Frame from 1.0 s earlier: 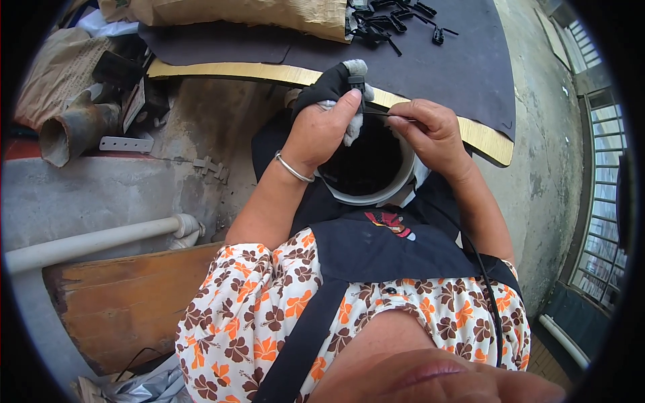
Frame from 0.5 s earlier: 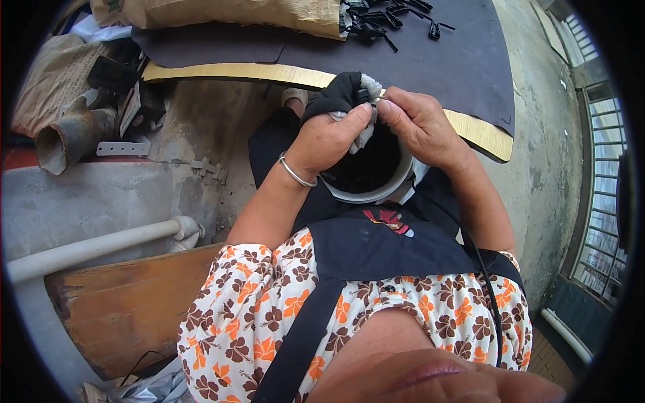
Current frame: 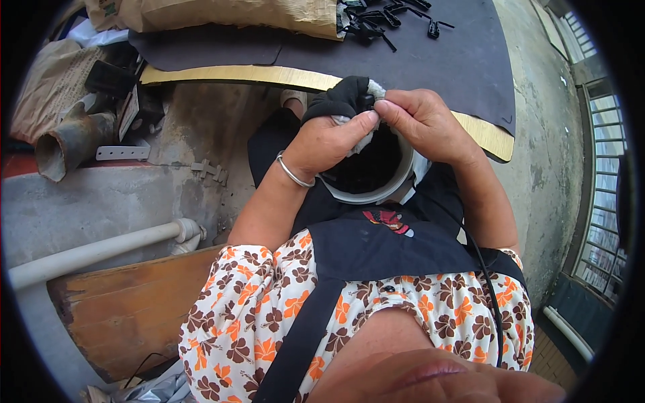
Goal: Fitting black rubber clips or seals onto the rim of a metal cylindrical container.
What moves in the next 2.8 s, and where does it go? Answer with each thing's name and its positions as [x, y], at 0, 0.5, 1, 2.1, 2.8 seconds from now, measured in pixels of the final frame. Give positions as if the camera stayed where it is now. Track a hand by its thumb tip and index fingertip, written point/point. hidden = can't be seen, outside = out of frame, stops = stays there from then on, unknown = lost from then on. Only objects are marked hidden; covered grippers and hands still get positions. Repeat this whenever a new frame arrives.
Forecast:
black plastic clip with thin tail: [373, 32] [379, 32] [385, 101] [386, 110] [380, 108]
left hand: [377, 115]/[383, 104] [365, 120]/[363, 94] [377, 86]/[369, 59] [379, 113]/[381, 79] [373, 115]/[380, 103]
right hand: [378, 105]/[389, 120] [391, 43]/[406, 39] [385, 112]/[392, 120] [388, 112]/[382, 117] [384, 111]/[393, 122]

